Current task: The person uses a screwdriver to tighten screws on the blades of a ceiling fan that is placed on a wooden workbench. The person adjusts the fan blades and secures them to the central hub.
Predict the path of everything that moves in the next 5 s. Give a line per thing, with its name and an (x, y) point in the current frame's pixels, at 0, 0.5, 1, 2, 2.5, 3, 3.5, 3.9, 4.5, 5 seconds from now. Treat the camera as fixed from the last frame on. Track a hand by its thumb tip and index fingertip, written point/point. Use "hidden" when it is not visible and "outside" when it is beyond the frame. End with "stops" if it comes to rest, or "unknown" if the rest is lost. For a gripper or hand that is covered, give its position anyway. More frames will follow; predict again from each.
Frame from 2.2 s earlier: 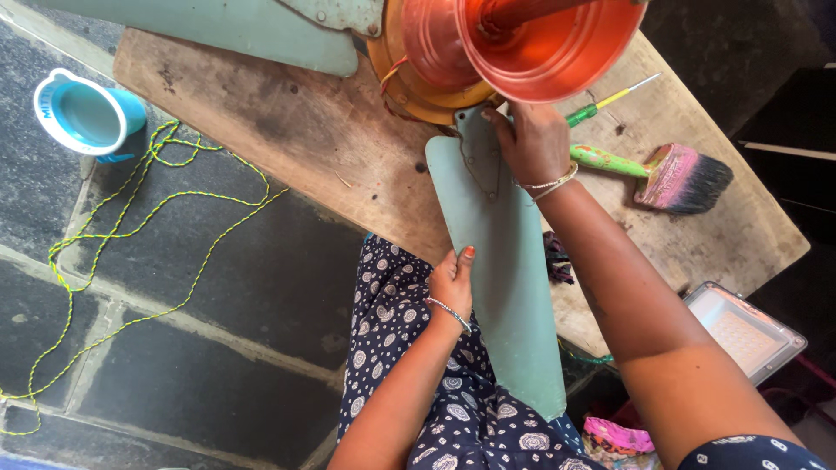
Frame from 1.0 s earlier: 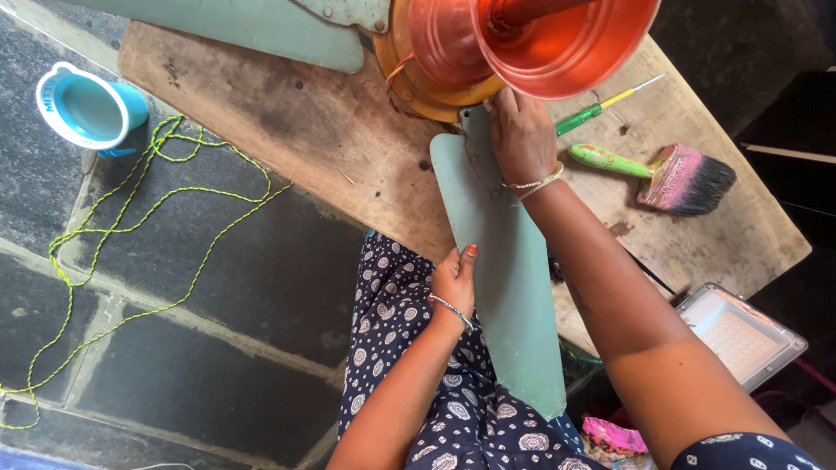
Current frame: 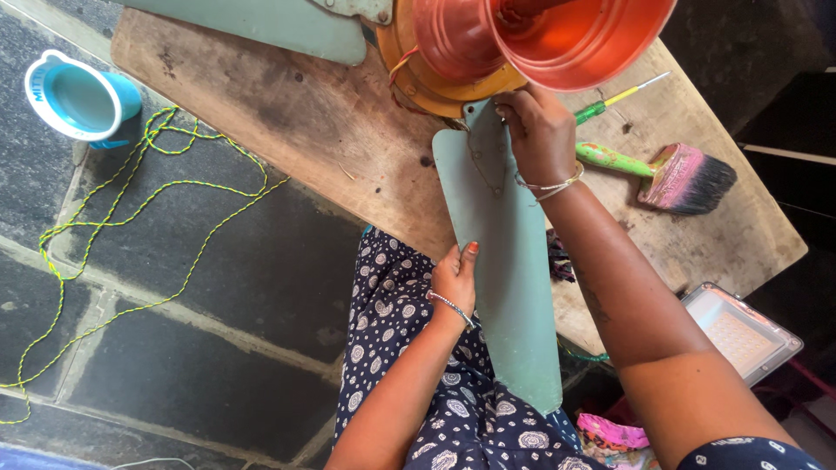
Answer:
right hand: (501, 107)/(500, 99) (485, 103)/(499, 98) (497, 99)/(506, 90) (467, 115)/(469, 109) (465, 117)/(468, 110) (464, 114)/(473, 109) (461, 107)/(473, 104) (471, 111)/(478, 100) (468, 116)/(469, 107) (460, 118)/(468, 112)

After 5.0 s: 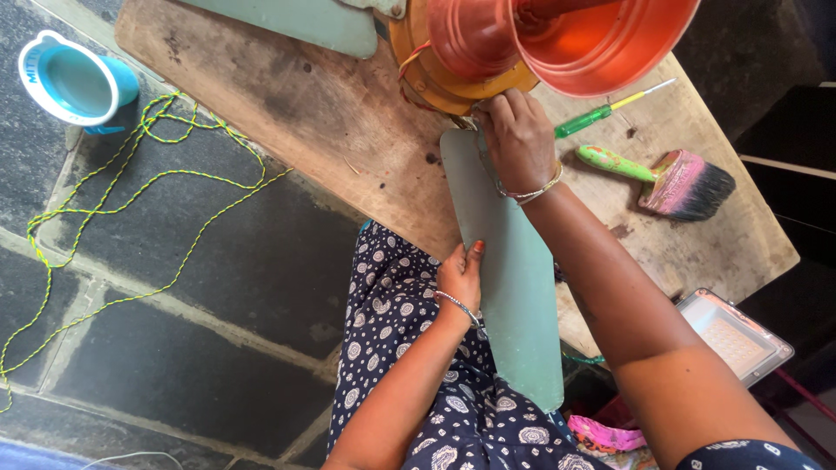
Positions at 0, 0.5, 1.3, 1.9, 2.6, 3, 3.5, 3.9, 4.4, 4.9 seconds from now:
right hand: (479, 115)/(488, 109) (471, 105)/(487, 103) (477, 109)/(486, 105) (471, 109)/(485, 103) (473, 114)/(486, 106) (472, 118)/(482, 101) (477, 112)/(489, 103) (478, 114)/(483, 104) (523, 108)/(530, 104) (611, 118)/(618, 106)

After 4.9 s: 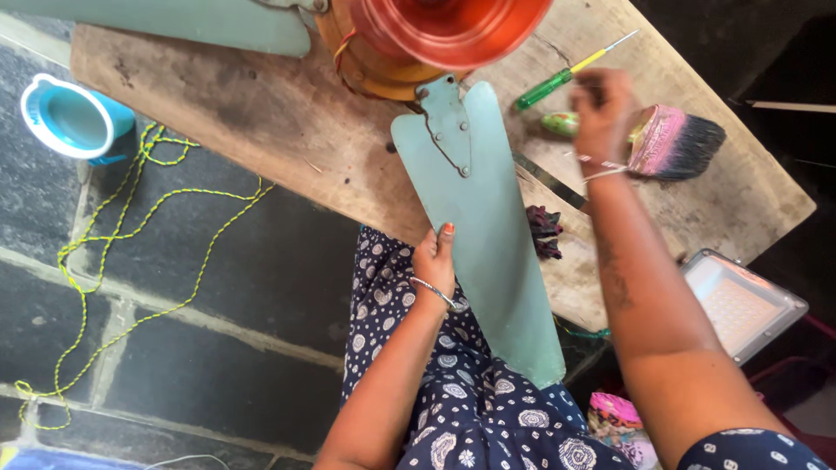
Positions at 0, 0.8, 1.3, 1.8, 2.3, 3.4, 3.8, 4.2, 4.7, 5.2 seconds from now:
left hand: (449, 225)/(455, 228) (453, 224)/(455, 242) (454, 223)/(450, 249) (453, 223)/(453, 245) (427, 183)/(434, 189) (426, 173)/(431, 190) stops
right hand: (576, 89)/(581, 76) (446, 88)/(456, 78) (439, 88)/(446, 72) (459, 105)/(481, 82) (467, 106)/(484, 81) (448, 84)/(456, 76) (447, 84)/(453, 76) (446, 86)/(452, 75) (447, 88)/(454, 65) (446, 84)/(460, 76)

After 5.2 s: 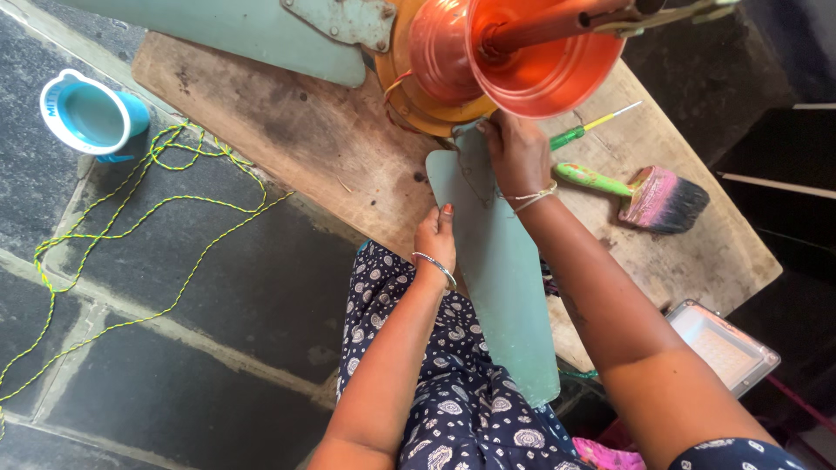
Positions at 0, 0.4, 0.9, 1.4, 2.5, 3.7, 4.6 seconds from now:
pale green fan blade: (498, 261) (496, 261) (495, 261) (494, 259) (497, 259) (491, 247) (539, 291)
green and yellow screwdriver: (587, 127) (587, 127) (587, 127) (587, 127) (587, 127) (587, 125) (489, 289)
left hand: (449, 204)/(449, 219) (450, 204)/(450, 217) (447, 203)/(450, 212) (446, 202)/(448, 214) (449, 201)/(450, 214) (447, 201)/(452, 209) (455, 250)/(452, 239)
right hand: (482, 125)/(495, 119) (483, 131)/(492, 125) (477, 126)/(497, 127) (475, 123)/(492, 121) (485, 122)/(491, 117) (549, 133)/(560, 123) (529, 310)/(522, 278)

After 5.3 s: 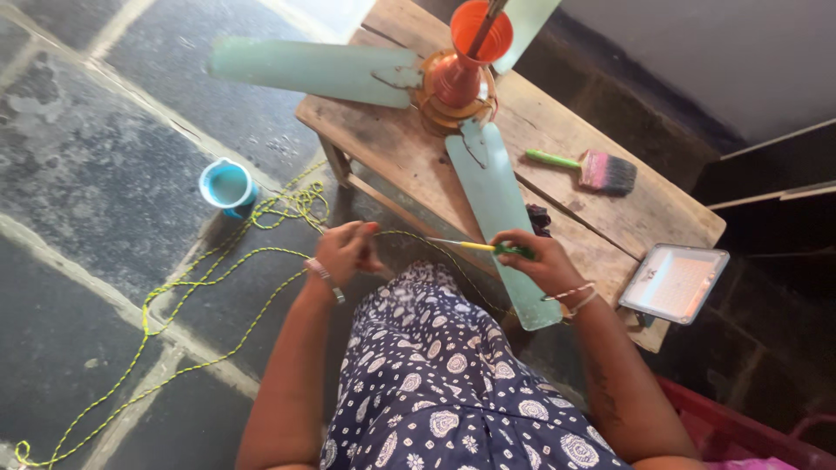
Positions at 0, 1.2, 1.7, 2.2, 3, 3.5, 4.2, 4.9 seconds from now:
green and yellow screwdriver: (481, 247) (385, 226) (431, 150) (432, 108) (438, 105) (439, 113) (435, 102) (431, 120)
left hand: (372, 226)/(380, 237) (352, 225)/(351, 245) (350, 189)/(356, 201) (365, 145)/(361, 129) (387, 126)/(375, 119) (388, 128)/(375, 121) (411, 152)/(419, 122) (421, 157)/(432, 135)
right hand: (498, 259)/(493, 243) (426, 247)/(415, 223) (449, 188)/(451, 173) (443, 148)/(446, 135) (448, 142)/(446, 133) (447, 145)/(451, 139) (446, 135)/(445, 128) (441, 144)/(446, 147)

